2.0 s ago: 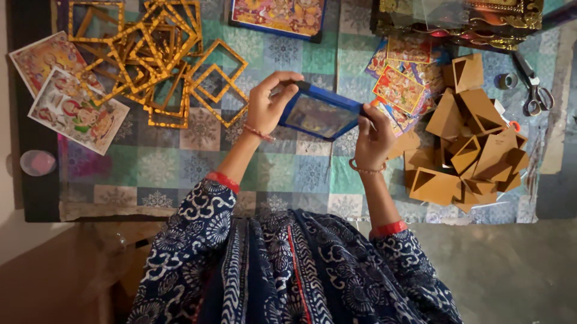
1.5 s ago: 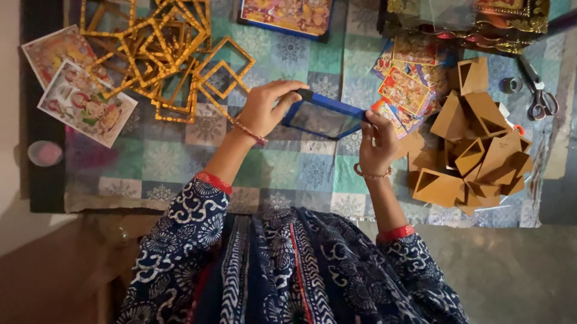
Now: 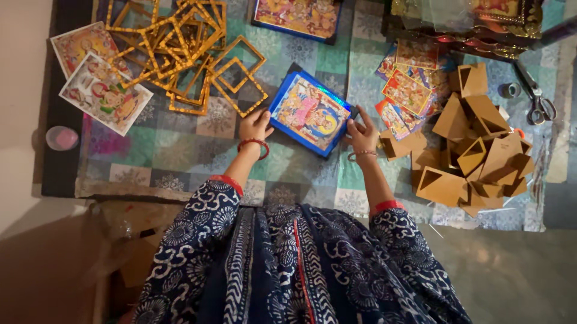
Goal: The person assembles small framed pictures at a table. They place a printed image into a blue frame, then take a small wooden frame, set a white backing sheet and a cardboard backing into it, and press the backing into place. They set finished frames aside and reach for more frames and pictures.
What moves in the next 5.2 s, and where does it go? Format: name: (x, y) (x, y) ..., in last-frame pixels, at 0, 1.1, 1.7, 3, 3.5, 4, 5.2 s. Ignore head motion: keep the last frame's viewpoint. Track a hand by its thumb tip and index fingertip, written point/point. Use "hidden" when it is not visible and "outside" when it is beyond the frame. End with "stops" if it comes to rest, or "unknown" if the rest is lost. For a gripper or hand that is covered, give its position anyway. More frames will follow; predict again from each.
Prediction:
blue framed deity picture: (309, 112) (313, 117) (315, 117) (316, 119) (322, 120) (325, 111) (320, 123)
left hand: (270, 107)/(269, 103) (271, 130)/(276, 117) (277, 138)/(277, 118) (288, 138)/(280, 123) (283, 149)/(287, 143) (333, 100)/(333, 87) (312, 102)/(303, 95)
right hand: (348, 118)/(358, 101) (346, 152)/(349, 141) (350, 153)/(353, 142) (332, 84)/(329, 76) (293, 83)/(284, 82) (356, 129)/(371, 111) (343, 150)/(342, 143)

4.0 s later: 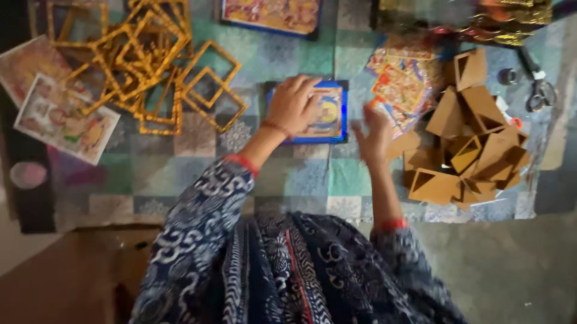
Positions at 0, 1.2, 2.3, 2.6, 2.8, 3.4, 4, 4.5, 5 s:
blue framed deity picture: (311, 112) (308, 117) outside outside stops
small golden wooden frame: (215, 99) (215, 99) (215, 99) (215, 99) (215, 99) (251, 109) (285, 137) stops
small clear pane: hidden hidden hidden hidden hidden hidden hidden outside (344, 99)
left hand: (320, 96)/(319, 82) (299, 93)/(288, 85) outside outside (233, 105)/(202, 79) (252, 136)/(249, 132) (281, 150)/(283, 147) (265, 166)/(268, 160) (294, 154)/(295, 134)
right hand: (346, 122)/(361, 102) (334, 143)/(333, 134) outside (333, 11)/outside (320, 116)/(324, 100) (303, 157)/(303, 147) (415, 29)/outside (452, 4)/(448, 5) (377, 121)/(375, 122)

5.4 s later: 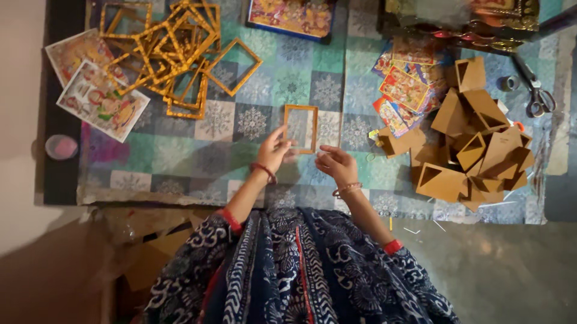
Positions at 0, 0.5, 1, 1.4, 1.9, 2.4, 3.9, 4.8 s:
small clear pane: (305, 153) (305, 142) (295, 140) (298, 135) (299, 133) stops
left hand: (291, 140)/(287, 121) (295, 135)/(289, 121) (278, 142)/(273, 126) (286, 145)/(282, 127) (286, 146)/(282, 128) (285, 147)/(282, 129) (285, 149)/(282, 130) (290, 142)/(288, 133)
right hand: (324, 153)/(323, 146) (323, 150)/(322, 145) (318, 152)/(317, 148) (316, 147)/(317, 143) (319, 146)/(319, 140) (320, 144)/(320, 138) (314, 150)/(314, 144) (319, 136)/(315, 132)

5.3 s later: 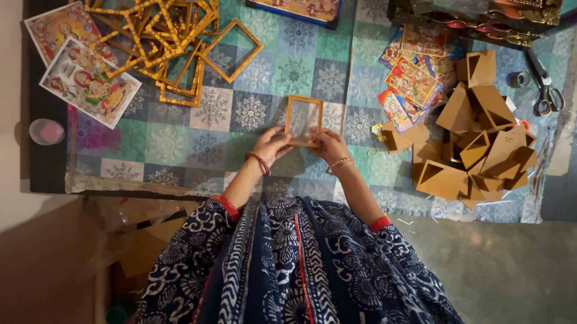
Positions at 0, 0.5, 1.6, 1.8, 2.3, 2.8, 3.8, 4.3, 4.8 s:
right hand: (316, 133)/(311, 127) (318, 124)/(309, 121) (319, 119)/(316, 120) (315, 130)/(312, 124) (312, 136)/(314, 129) stops

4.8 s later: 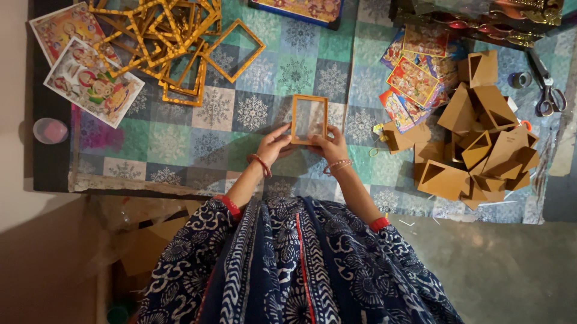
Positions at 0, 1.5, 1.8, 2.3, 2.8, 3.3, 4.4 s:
left hand: (292, 134)/(293, 120) (294, 132)/(296, 121) (289, 115)/(292, 107) (291, 119)/(297, 114) (289, 119)/(294, 117) (293, 124)/(293, 114) (297, 135)/(284, 109)

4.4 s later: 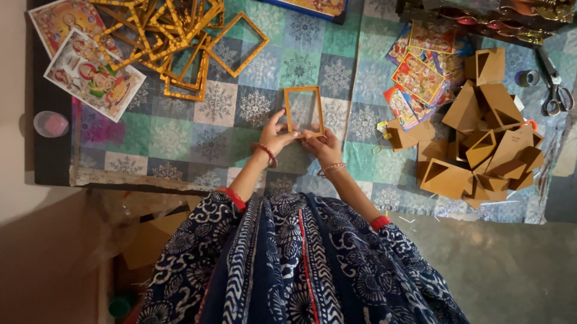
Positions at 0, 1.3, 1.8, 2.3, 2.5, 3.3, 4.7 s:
small golden wooden frame: (304, 112) (299, 120) (296, 127) (299, 126) (300, 123) (304, 106) (303, 120)
small clear pane: (304, 112) (299, 120) (297, 127) (299, 126) (300, 123) hidden hidden
small deity print with white back: (418, 78) (418, 78) (407, 75) (409, 81) (413, 88) (305, 131) (301, 120)
left hand: (299, 130)/(286, 104) (291, 140)/(280, 113) (287, 147)/(276, 115) (288, 145)/(278, 113) (290, 141)/(279, 112) (303, 133)/(292, 114) (289, 123)/(284, 92)
right hand: (308, 131)/(312, 121) (348, 117)/(367, 108) (372, 87)/(412, 65) (404, 68)/(412, 66) (421, 63)/(419, 71) (315, 135)/(321, 126) (307, 127)/(324, 119)

